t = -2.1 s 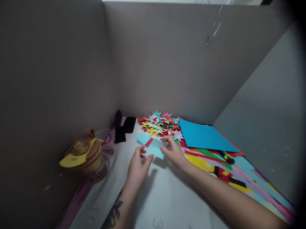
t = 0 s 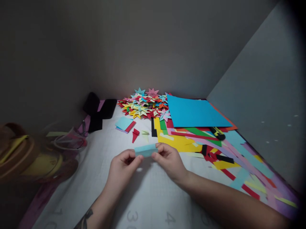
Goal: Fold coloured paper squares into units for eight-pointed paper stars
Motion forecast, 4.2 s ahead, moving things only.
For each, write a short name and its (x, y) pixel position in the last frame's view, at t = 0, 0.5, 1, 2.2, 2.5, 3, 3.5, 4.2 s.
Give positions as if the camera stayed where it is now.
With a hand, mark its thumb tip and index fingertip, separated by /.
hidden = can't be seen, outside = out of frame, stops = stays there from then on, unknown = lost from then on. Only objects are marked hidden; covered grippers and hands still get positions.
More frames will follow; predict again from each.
small light blue paper square: (145, 150) (145, 150) (146, 151) (145, 155) (141, 163) stops
left hand: (142, 157)/(139, 163) (141, 154)/(140, 160) (141, 155)/(138, 162) (140, 157)/(134, 154) (138, 167)/(137, 161) (139, 169)/(136, 161) (133, 171)/(138, 168) (134, 189)/(141, 178)
right hand: (152, 154)/(159, 157) (155, 152)/(158, 155) (154, 152)/(159, 156) (151, 156)/(151, 148) (147, 162)/(144, 159) (145, 165)/(144, 167) (147, 166)/(144, 170) (143, 158)/(143, 162)

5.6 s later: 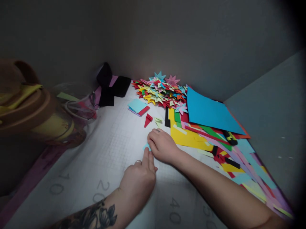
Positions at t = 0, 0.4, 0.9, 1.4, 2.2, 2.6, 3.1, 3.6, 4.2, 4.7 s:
small light blue paper square: (148, 147) (150, 147) (151, 144) (151, 143) (151, 144) (151, 144) (155, 148) (153, 143) (151, 143) (149, 142)
left hand: (150, 167)/(151, 153) (149, 168)/(151, 153) (148, 167)/(151, 152) (149, 168)/(151, 152) (146, 165)/(154, 156) (147, 154)/(146, 143) (150, 158)/(154, 154) (149, 156)/(151, 150) (148, 162)/(151, 158) (151, 159)/(151, 158)
right hand: (150, 140)/(150, 143) (153, 139)/(150, 138) (158, 136)/(156, 133) (158, 157)/(150, 150) (158, 149)/(158, 140) (159, 147)/(158, 136) (164, 148)/(158, 147) (162, 150)/(157, 153) (160, 147)/(159, 151) (157, 143)/(155, 146)

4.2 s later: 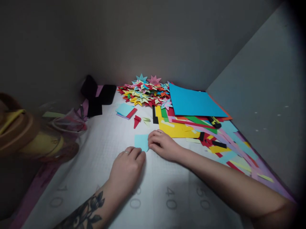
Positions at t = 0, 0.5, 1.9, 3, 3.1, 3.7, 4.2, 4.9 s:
left hand: (141, 160)/(143, 156) (142, 157)/(144, 156) (138, 162)/(143, 154) (136, 152)/(141, 152) (136, 151)/(141, 152) (135, 147)/(136, 151) stops
right hand: (149, 144)/(149, 148) (146, 141)/(146, 145) (153, 138)/(150, 136) (152, 153)/(141, 152) stops

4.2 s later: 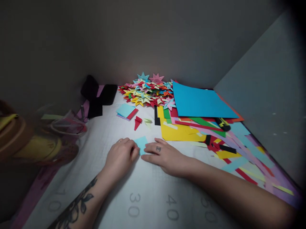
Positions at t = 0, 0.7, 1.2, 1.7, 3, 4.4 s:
left hand: (136, 148)/(135, 152) (137, 148)/(135, 152) (132, 148)/(136, 148) (132, 150)/(139, 152) (138, 148)/(133, 148) (139, 166)/(145, 159)
right hand: (153, 157)/(142, 159) (152, 157)/(141, 157) (151, 158)/(138, 156) (155, 157)/(145, 155) (151, 153)/(148, 139) (150, 152)/(148, 155)

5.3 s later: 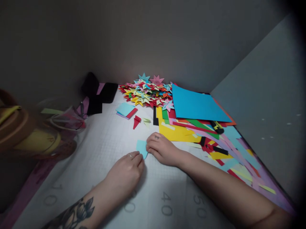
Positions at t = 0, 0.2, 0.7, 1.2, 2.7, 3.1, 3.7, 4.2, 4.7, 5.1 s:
left hand: (138, 167)/(142, 166) (138, 167)/(142, 167) (138, 167)/(145, 162) (138, 167)/(144, 161) (133, 160)/(138, 156) (136, 154)/(138, 154) (132, 150)/(133, 153) (135, 147)/(135, 150) stops
right hand: (148, 149)/(148, 152) (147, 148)/(148, 150) (147, 146)/(148, 149) (146, 146)/(147, 147) (150, 151)/(142, 151) (148, 154)/(140, 155) (144, 162)/(136, 160) (148, 160)/(138, 161) (148, 160)/(137, 160) (147, 162)/(137, 163)

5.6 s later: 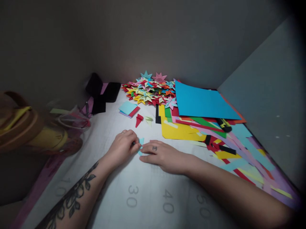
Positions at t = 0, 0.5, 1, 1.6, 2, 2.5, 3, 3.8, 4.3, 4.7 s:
left hand: (139, 144)/(138, 145) (133, 138)/(130, 137) (132, 138)/(130, 136) (141, 148)/(139, 143) (139, 146)/(137, 143) (134, 146)/(136, 143) (133, 141)/(134, 144) (136, 147)/(141, 150) (134, 147)/(140, 150) (139, 147)/(138, 148)
right hand: (148, 161)/(140, 160) (151, 159)/(139, 161) (153, 162)/(144, 166) (153, 162)/(151, 170) (157, 164)/(152, 172) (154, 160)/(147, 165) (151, 153)/(145, 149) (152, 147)/(149, 145) (152, 150)/(151, 151) (151, 146)/(149, 149)

